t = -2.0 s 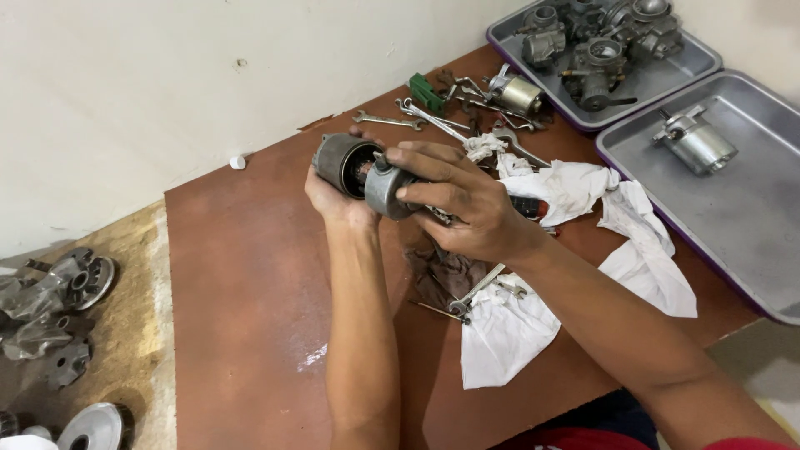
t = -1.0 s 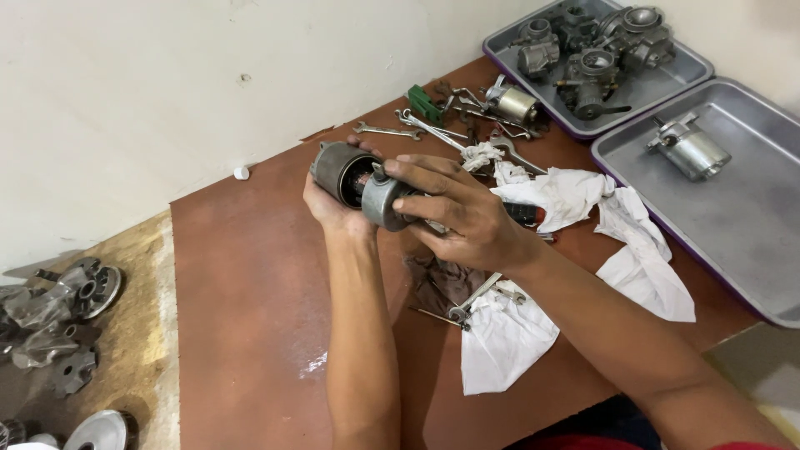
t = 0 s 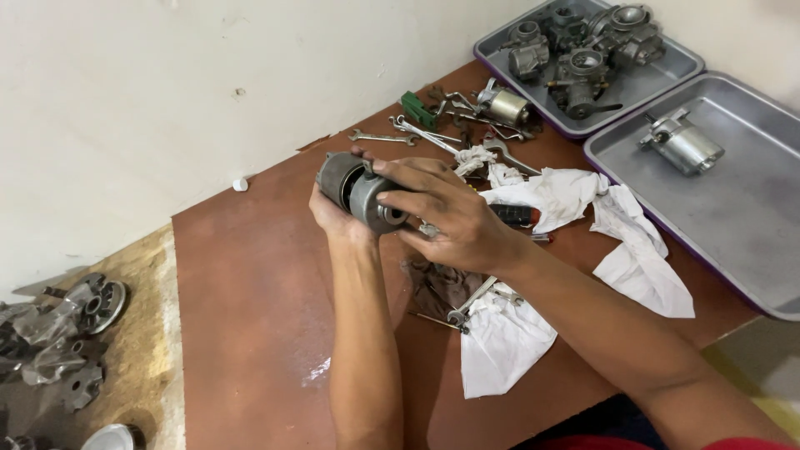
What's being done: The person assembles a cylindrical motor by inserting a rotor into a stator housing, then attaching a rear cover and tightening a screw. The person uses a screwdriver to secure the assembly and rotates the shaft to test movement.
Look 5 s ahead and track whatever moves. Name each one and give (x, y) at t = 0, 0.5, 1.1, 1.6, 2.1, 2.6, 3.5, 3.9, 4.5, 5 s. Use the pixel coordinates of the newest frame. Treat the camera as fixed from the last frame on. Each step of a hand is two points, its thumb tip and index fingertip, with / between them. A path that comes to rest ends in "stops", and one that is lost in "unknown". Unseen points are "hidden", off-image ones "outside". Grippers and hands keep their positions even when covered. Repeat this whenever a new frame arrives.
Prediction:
dark cylindrical stator housing: (341, 179) (341, 179) (339, 177) (346, 178) (354, 185) (439, 213) (431, 221) (415, 233) stops
rotor with silver end cap: (376, 202) (375, 202) (380, 193) (390, 190) (396, 209) (470, 251) (453, 259) (438, 262) (452, 260) (448, 260)
left hand: (320, 173)/(348, 152) (317, 172)/(345, 152) (301, 169)/(331, 151) (307, 172)/(339, 154) (310, 168)/(350, 157) (375, 193)/(426, 177) (375, 203)/(418, 190) (359, 206)/(404, 201) (373, 215)/(421, 205) (370, 221)/(397, 200)
right hand: (391, 218)/(380, 198) (390, 217)/(376, 200) (392, 212)/(390, 192) (399, 206)/(401, 187) (427, 206)/(409, 176) (484, 203)/(451, 181) (470, 208)/(437, 201) (451, 206)/(437, 237) (467, 196)/(440, 223) (452, 193)/(419, 208)

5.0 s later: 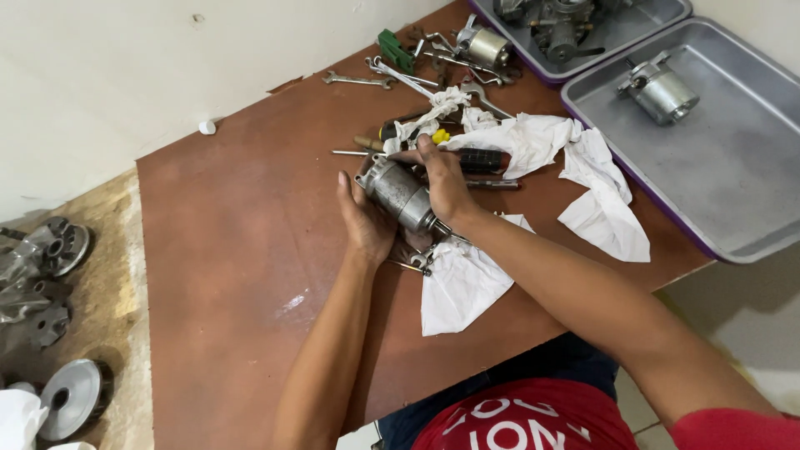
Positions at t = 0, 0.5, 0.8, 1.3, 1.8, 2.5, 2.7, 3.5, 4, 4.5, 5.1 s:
dark cylindrical stator housing: (390, 185) (365, 178) (360, 185) (353, 185) (361, 192) (381, 195) (379, 195) (367, 187) (382, 194) stops
rotor with silver end cap: (418, 212) (390, 199) (384, 204) (372, 203) (383, 215) (405, 227) (404, 226) (392, 216) (400, 216) stops
long thin bolt: (409, 266) (409, 266) (409, 266) (409, 266) (399, 262) (426, 170) (394, 141) (369, 117) (379, 148) (382, 147) (379, 162)
left hand: (337, 170)/(369, 152) (382, 189)/(350, 160) (370, 178)/(352, 169) (353, 177)/(347, 174) (371, 189)/(359, 176) (410, 215)/(372, 165) (402, 219)/(367, 164) (394, 208)/(349, 151) (406, 218)/(369, 154) (409, 221)/(374, 153) (415, 222)/(373, 156)
right hand: (420, 140)/(388, 158) (378, 115)/(356, 148) (386, 124)/(352, 142) (432, 271)/(413, 267) (427, 280)/(427, 279) (442, 166)/(438, 162) (420, 115)/(417, 108) (388, 87)/(389, 82) (384, 123)/(386, 114) (382, 123)/(385, 116) (390, 159)/(383, 160)

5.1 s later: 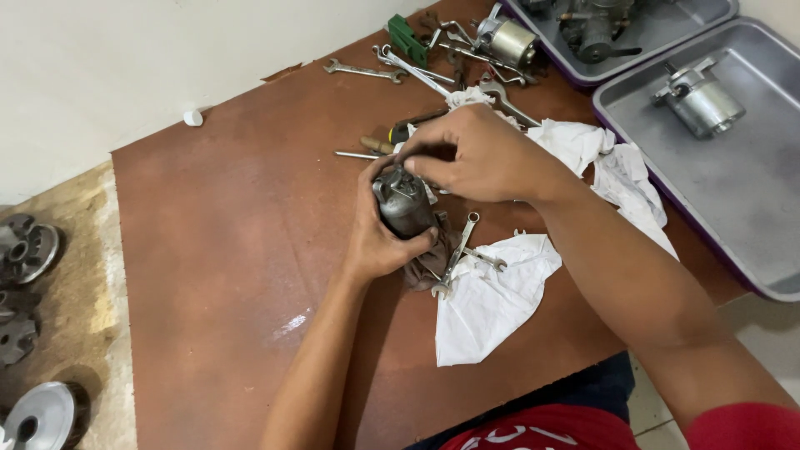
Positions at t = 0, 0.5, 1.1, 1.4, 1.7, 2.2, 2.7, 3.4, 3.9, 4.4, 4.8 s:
right hand: (417, 169)/(407, 169) (417, 182)/(413, 180) (425, 185)/(420, 185) (418, 184)/(411, 182) (414, 181)/(410, 181) (409, 178)/(398, 174) (408, 185)/(404, 173) (412, 184)/(408, 176) stops

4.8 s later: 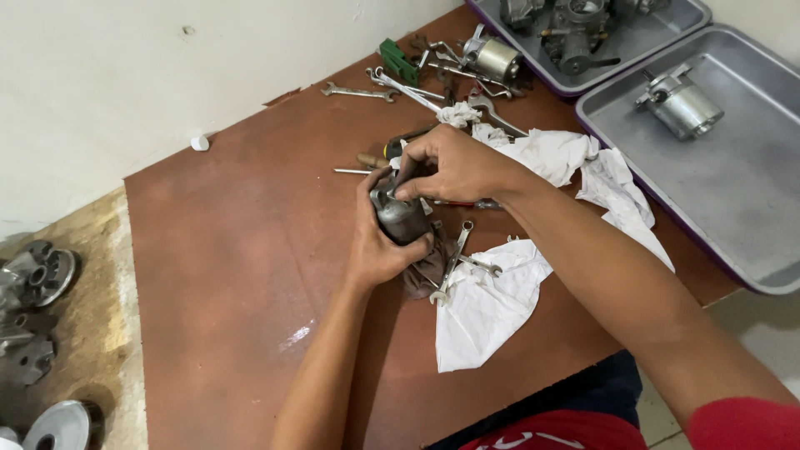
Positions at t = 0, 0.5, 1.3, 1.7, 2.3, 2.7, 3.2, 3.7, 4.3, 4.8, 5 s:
silver combination wrench: (454, 261) (454, 261) (452, 259) (451, 256) (420, 171) (414, 188) (404, 178) (413, 185) (405, 177) (416, 185) (416, 191)
right hand: (401, 197)/(396, 188) (405, 189)/(395, 187) (477, 236)/(471, 229) (482, 238)/(479, 224) (422, 181)/(398, 149) (411, 188)/(394, 185) (411, 190)/(412, 190) (413, 183)/(393, 182) (409, 176)/(394, 175) (412, 189)/(395, 189) (414, 191)/(409, 183)

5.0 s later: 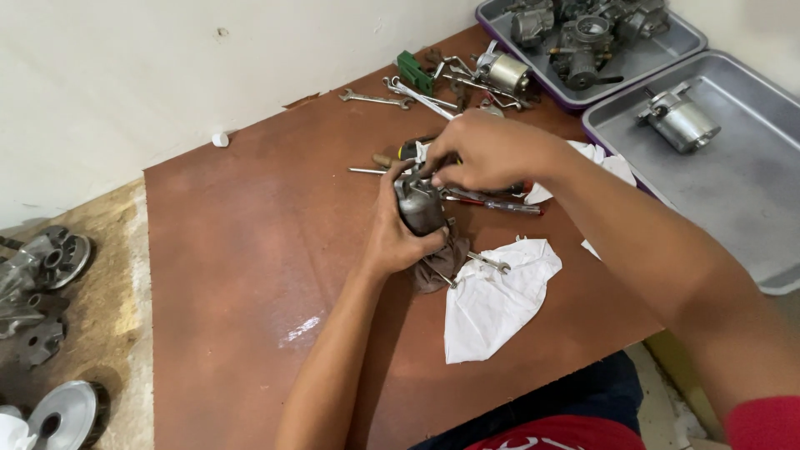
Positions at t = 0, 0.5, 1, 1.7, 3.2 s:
silver combination wrench: (440, 185) (442, 173) (443, 178) (430, 163) (428, 164)
right hand: (438, 183)/(433, 178) (442, 178)/(426, 175) (441, 183)/(428, 181) (429, 179)/(423, 173) (436, 166)/(423, 161)

